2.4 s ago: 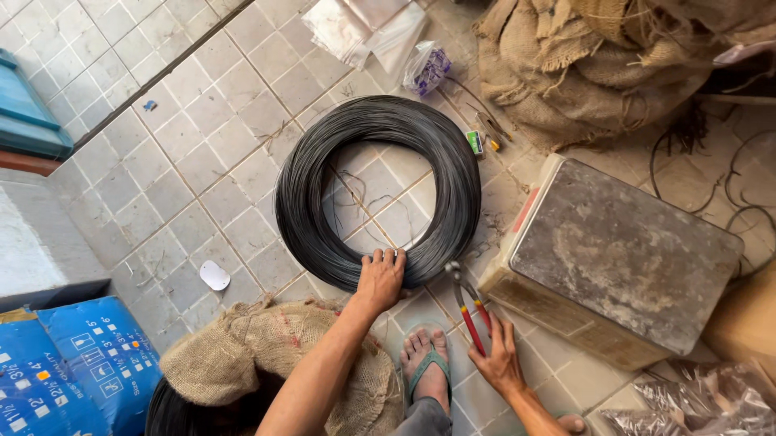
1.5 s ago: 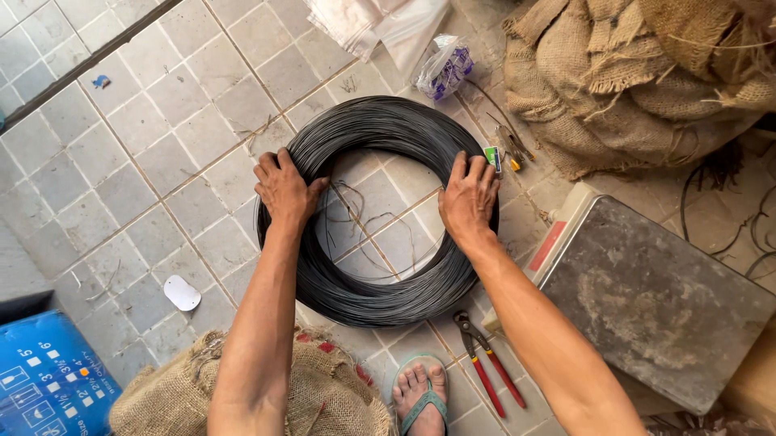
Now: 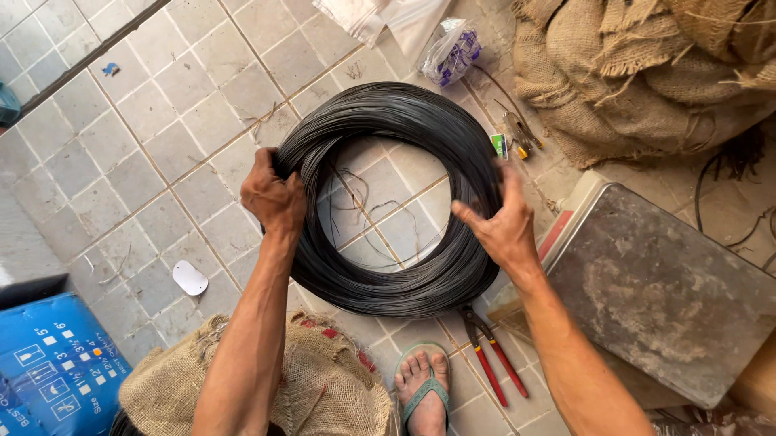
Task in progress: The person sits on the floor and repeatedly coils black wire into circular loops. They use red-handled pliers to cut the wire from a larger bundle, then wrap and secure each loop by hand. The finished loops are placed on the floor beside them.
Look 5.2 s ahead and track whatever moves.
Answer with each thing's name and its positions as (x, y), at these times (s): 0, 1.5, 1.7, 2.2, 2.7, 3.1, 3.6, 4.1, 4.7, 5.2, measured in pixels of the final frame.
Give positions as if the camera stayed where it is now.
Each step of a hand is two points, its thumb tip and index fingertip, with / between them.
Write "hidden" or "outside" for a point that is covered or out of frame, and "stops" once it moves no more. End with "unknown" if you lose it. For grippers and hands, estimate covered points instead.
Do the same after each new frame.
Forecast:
red-handled pliers: (487, 350) (487, 350) (487, 350) (486, 345) (485, 340) (479, 353) (467, 315) (464, 317) (468, 331) (490, 352)
thin coil of black wire: (386, 184) (373, 224) (362, 231) (377, 234) (372, 233) (385, 237) (377, 237) (378, 237) (382, 236) (385, 232)
left hand: (290, 171)/(280, 157) (279, 175)/(265, 189) (291, 171)/(262, 183) (466, 396)/(456, 353) (416, 334)/(406, 362) (435, 328)/(420, 351) (428, 337)/(417, 362) (432, 338)/(417, 362) (438, 336)/(418, 361) (442, 338)/(419, 355)
right hand: (455, 199)/(499, 160) (452, 245)/(465, 243) (430, 279)/(441, 286) (402, 234)/(415, 253) (472, 337)/(480, 329) (488, 384)/(492, 367) (465, 350)/(466, 317) (463, 360)/(462, 314) (466, 336)/(454, 334) (481, 347)/(490, 324)

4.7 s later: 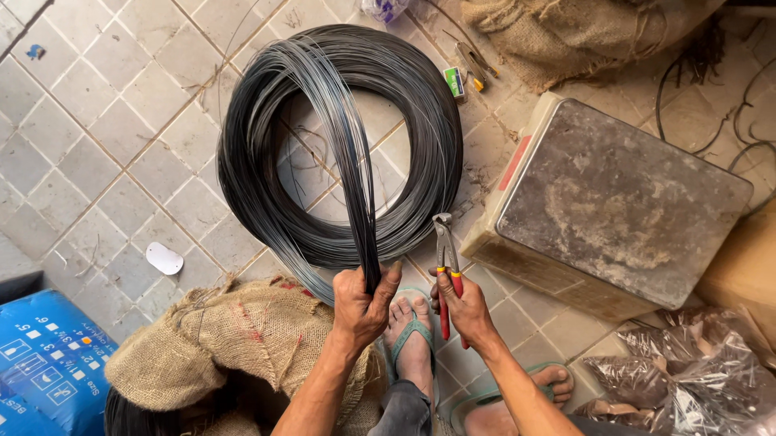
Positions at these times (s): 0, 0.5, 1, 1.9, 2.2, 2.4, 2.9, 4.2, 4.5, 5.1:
red-handled pliers: (449, 272) (469, 288) (477, 300) stops
thin coil of black wire: (321, 170) (329, 169) (318, 176) (626, 213) (616, 208) (631, 208) (641, 214) (635, 207) (639, 221) (628, 210)
left hand: (398, 266)/(383, 294) (405, 270)/(386, 290) (433, 280)/(417, 287) (531, 286)/(520, 290) (521, 281)/(514, 283) (525, 282)/(535, 264) (489, 317)/(477, 252) outside/(199, 416) outside (594, 308)/(538, 265)
right hand: (442, 274)/(432, 275) (454, 280)/(463, 258) (359, 117)/(348, 110) (697, 304)/(688, 293) (672, 292)/(660, 284) (673, 287)/(673, 293) (624, 335)/(607, 326) (557, 291)/(564, 278) (536, 311)/(563, 276) (741, 259)/outside

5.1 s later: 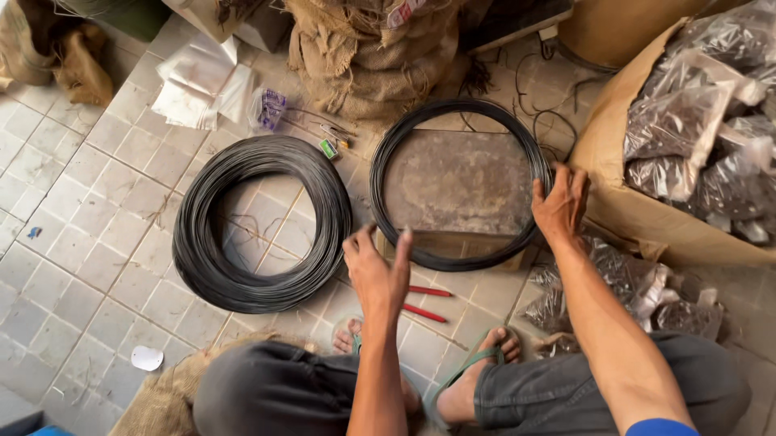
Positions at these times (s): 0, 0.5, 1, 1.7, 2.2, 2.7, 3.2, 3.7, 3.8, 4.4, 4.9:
thin coil of black wire: (461, 184) (456, 193) (449, 219) (431, 278) (446, 281) (443, 279) (453, 274) (471, 274) (470, 274) (462, 306) (455, 292)
left hand: (409, 234)/(375, 225) (380, 178)/(368, 190) (363, 221)/(357, 227) (415, 281)/(413, 245) (432, 278)/(419, 271) (439, 278)/(426, 272) (426, 283)/(415, 271) (472, 293)/(437, 288) (470, 272)/(436, 286) (489, 298)/(465, 265) (475, 265)/(445, 289)
right hand: (538, 184)/(553, 167) (519, 167)/(534, 181) (531, 187)/(541, 199) (456, 261)/(466, 256) (524, 271)/(530, 269) (475, 308)/(496, 241) (513, 256)/(516, 256) (528, 259)/(546, 248) (523, 274)/(541, 248) (468, 236)/(493, 228) (461, 312)/(470, 297)

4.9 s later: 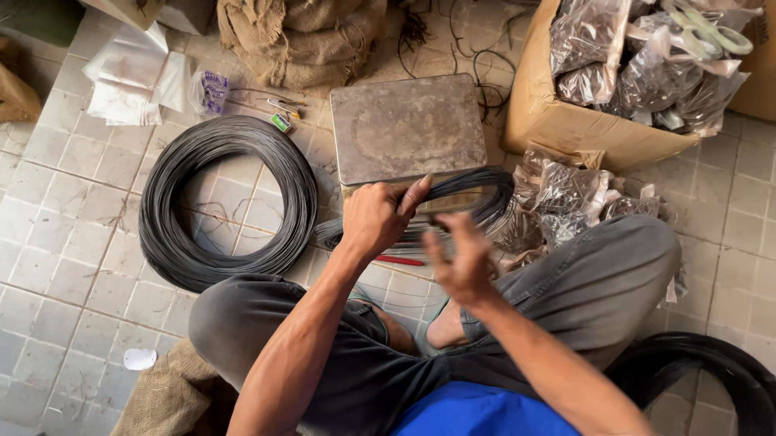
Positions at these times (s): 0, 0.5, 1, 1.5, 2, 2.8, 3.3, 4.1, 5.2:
thin coil of black wire: (416, 212) (413, 224) (413, 221) (409, 227) (407, 225) (407, 234) (399, 232) (396, 230) (389, 225)
left hand: (429, 183)/(408, 216) (428, 189)/(413, 192) (434, 213)/(425, 191) (433, 199)/(406, 221) (431, 205)/(426, 186) (434, 206)/(415, 233) (428, 196)/(423, 188) (430, 191)/(423, 166) (435, 189)/(425, 139)
right hand: (426, 233)/(432, 218) (451, 200)/(460, 203) (422, 193)/(438, 186) (406, 248)/(429, 216) (445, 197)/(456, 191) (415, 235)/(416, 240) (426, 195)/(455, 164) (419, 232)/(423, 214) (418, 228)/(423, 198)

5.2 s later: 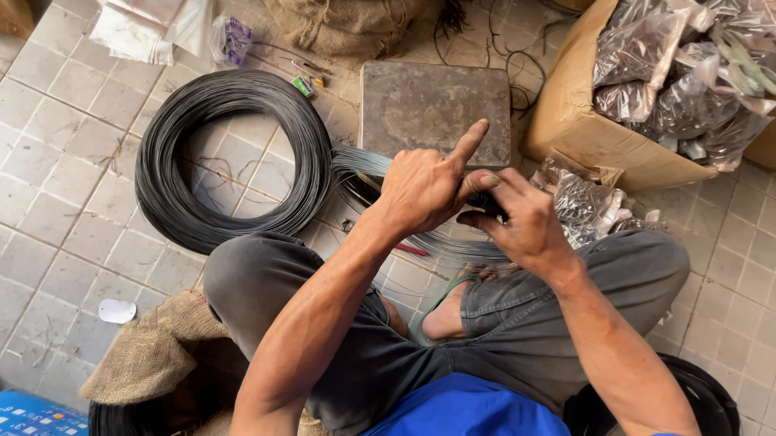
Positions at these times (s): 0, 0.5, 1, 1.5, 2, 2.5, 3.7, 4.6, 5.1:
thin coil of black wire: (430, 207) (432, 209) (487, 144) (482, 168) (531, 209) (463, 191) (465, 182) (466, 187) (476, 192)
left hand: (489, 176)/(483, 125) (493, 185)/(490, 130) (355, 75)/(381, 69) (322, 77)/(342, 113) (519, 291)/(508, 272) (472, 188)/(437, 202) (466, 155)/(428, 184) (458, 158)/(441, 181) (457, 164)/(460, 125)
right hand: (459, 215)/(471, 185) (465, 220)/(465, 204) (540, 200)/(551, 199) (639, 188)/(621, 221) (605, 127)/(586, 158) (512, 142)/(504, 146) (496, 194)/(506, 192) (441, 212)/(447, 190) (443, 195)/(452, 182)

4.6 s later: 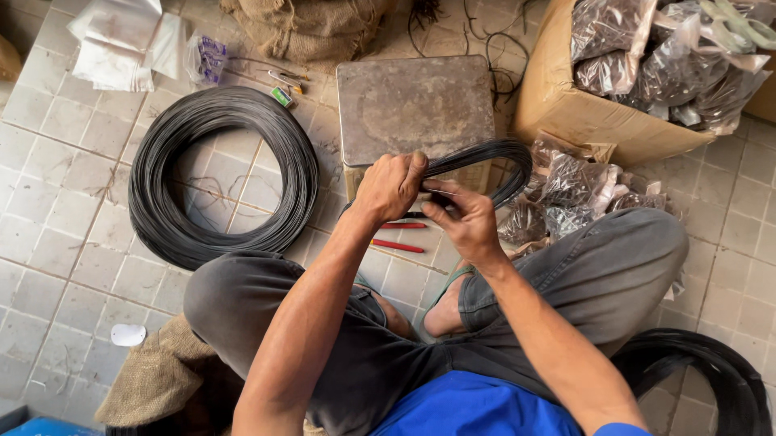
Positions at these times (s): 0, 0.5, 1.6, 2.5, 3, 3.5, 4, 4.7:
thin coil of black wire: (443, 183) (449, 188) (437, 196) (424, 194) (423, 200) (424, 203) (430, 206) (432, 206)
left hand: (429, 154)/(420, 178) (423, 163)/(428, 120) (448, 193)/(416, 196) (442, 160)/(413, 182) (450, 171)/(416, 188) (447, 168)/(423, 189) (440, 181)/(431, 172) (438, 180)/(437, 163)
right hand: (419, 210)/(422, 188) (416, 194)/(425, 180) (536, 141)/(529, 143) (469, 163)/(473, 167) (450, 157)/(456, 160) (439, 214)/(452, 184) (438, 176)/(446, 182) (444, 215)/(452, 189)

